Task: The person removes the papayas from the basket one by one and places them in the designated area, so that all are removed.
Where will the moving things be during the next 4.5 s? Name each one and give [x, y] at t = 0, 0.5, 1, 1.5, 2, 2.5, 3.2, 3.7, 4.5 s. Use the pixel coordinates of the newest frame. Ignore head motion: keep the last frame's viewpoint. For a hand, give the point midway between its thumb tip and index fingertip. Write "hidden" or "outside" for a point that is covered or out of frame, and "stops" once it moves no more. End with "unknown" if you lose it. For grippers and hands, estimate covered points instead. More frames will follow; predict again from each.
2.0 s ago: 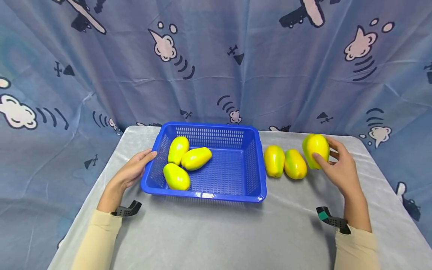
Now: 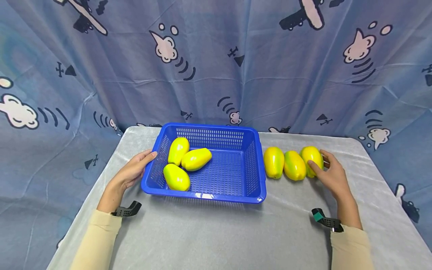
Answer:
right hand: [322, 155] [323, 153] [324, 149] [322, 148] [316, 147] [313, 148] [297, 146] [280, 144] [246, 141]

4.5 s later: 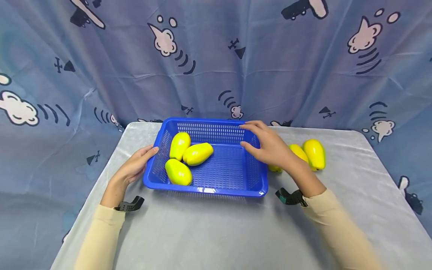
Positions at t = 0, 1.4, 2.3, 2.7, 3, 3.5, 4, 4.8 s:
yellow-green papaya: [198, 154] [198, 154] [197, 155] [198, 156] [198, 157] [200, 157] [204, 155] [213, 151]
right hand: [248, 135] [208, 150] [199, 157] [200, 158] [202, 157] [204, 156] [208, 153] [217, 150]

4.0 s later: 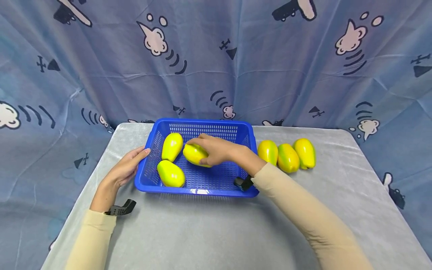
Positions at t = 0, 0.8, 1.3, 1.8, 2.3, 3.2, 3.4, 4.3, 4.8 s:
yellow-green papaya: [197, 155] [206, 152] [215, 148] [227, 145] [246, 147] [275, 163] [274, 168] [272, 183] [273, 184]
right hand: [200, 153] [210, 151] [218, 145] [235, 142] [255, 142] [284, 160] [284, 164] [283, 178] [283, 179]

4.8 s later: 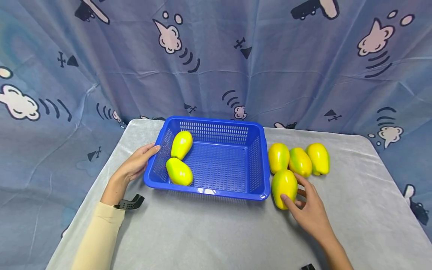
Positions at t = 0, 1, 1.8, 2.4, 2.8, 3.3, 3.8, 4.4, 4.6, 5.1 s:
right hand: [294, 183] [293, 184] [296, 183] [296, 169] [274, 157] [243, 150] [217, 153] [200, 153] [196, 155] [190, 161]

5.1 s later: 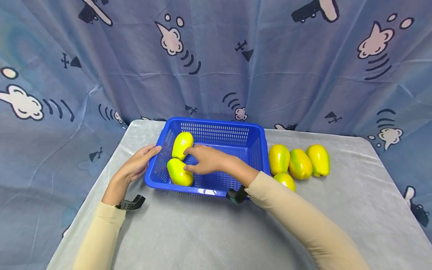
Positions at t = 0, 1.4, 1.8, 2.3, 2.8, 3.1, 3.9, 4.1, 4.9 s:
yellow-green papaya: [180, 173] [184, 172] [192, 161] [207, 157] [237, 161] [248, 161] [273, 157] [273, 157] [300, 174]
right hand: [191, 162] [183, 167] [193, 158] [211, 152] [244, 155] [259, 157] [285, 151] [284, 151] [310, 168]

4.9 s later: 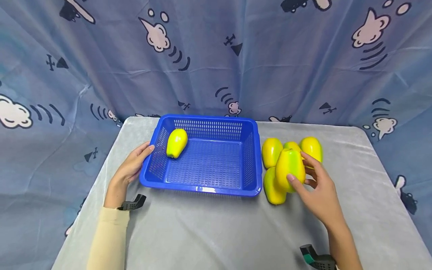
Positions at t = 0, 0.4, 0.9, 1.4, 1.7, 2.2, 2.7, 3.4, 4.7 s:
yellow-green papaya: [290, 170] [303, 181] [305, 188] [300, 190] [299, 190] stops
right hand: [300, 164] [316, 173] [315, 180] [309, 181] [306, 181] [306, 182] [308, 182] [300, 166] [250, 143]

